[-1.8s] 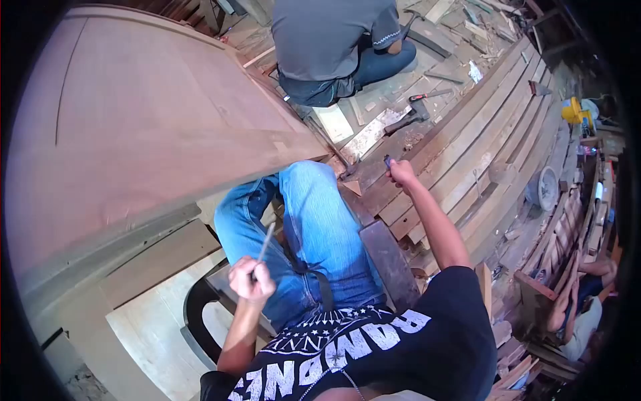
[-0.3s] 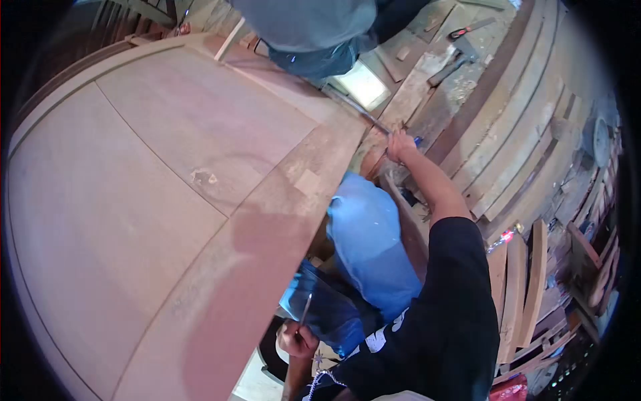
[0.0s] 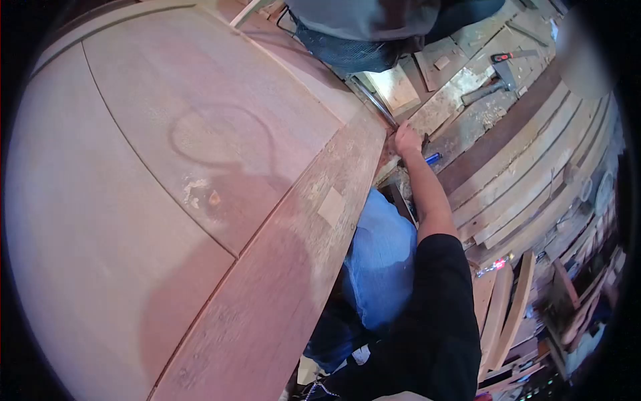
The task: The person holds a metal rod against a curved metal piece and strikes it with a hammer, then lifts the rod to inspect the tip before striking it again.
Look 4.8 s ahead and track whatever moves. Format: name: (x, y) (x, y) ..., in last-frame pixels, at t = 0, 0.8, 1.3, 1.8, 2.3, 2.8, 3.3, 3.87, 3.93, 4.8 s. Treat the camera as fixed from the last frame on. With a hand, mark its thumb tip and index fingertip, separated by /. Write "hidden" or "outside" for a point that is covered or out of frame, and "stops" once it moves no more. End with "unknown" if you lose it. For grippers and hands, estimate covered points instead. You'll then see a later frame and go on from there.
thin metal rod: (314, 345) (326, 360) (427, 397) (431, 386) stops
claw hammer: (384, 112) (495, 145) (537, 327) (541, 288) (553, 298) (530, 310) stops
left hand: (280, 343)/(280, 334) (314, 367)/(314, 370) (407, 396)/(407, 396) (412, 387)/(415, 387) (413, 386)/(415, 385) (417, 385)/(418, 387) stops
right hand: (397, 131)/(402, 128) (491, 191)/(493, 190) outside/(500, 388) (504, 371)/(517, 346) (503, 385)/(496, 380) (479, 399)/(480, 393) outside/(478, 393) (477, 397)/(479, 394) stops

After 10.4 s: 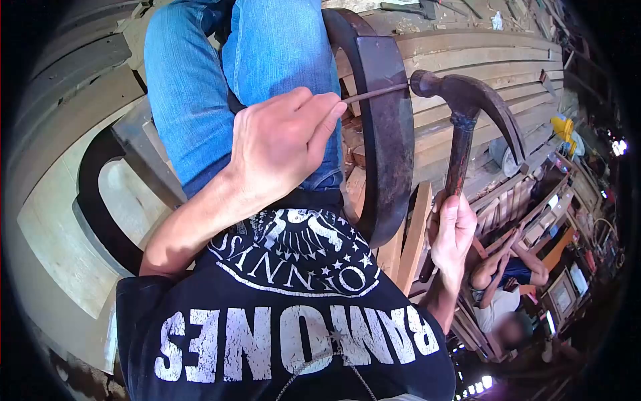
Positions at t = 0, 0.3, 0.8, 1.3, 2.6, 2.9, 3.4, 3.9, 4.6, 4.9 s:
thin metal rod: (370, 94) (372, 96) (365, 95) (363, 94) stops
claw hammer: (462, 138) (460, 137) (452, 134) stops
left hand: (334, 110)/(334, 101) (338, 112)/(337, 107) (327, 114)/(322, 115) (327, 112)/(322, 112) (329, 104)/(301, 127) (331, 104)/(314, 107) (330, 102)/(313, 112) (335, 100)/(312, 111) (337, 107)/(322, 110) (337, 106)/(322, 110)

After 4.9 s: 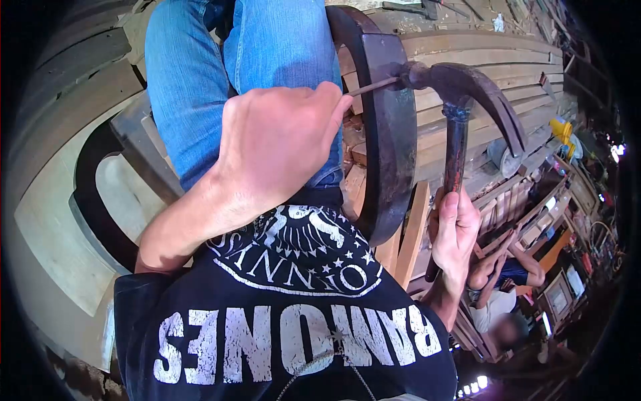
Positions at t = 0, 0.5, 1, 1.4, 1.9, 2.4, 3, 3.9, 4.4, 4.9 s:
left hand: (344, 103)/(329, 107) (343, 104)/(326, 110) (342, 105)/(321, 112) (342, 102)/(321, 111) (339, 108)/(327, 108) (337, 110)/(327, 107) (342, 111)/(333, 109) (339, 108)/(337, 97) (341, 110)/(341, 99) (344, 113)/(348, 101)

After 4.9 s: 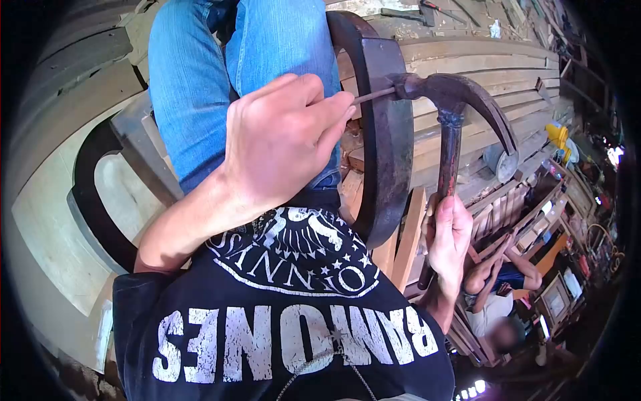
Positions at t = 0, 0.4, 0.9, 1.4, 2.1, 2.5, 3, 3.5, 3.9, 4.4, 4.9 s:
claw hammer: (451, 136) (451, 138) (456, 136) (460, 137) (460, 140) (455, 138) (461, 142) (458, 139) (464, 139) (461, 138) (457, 139)

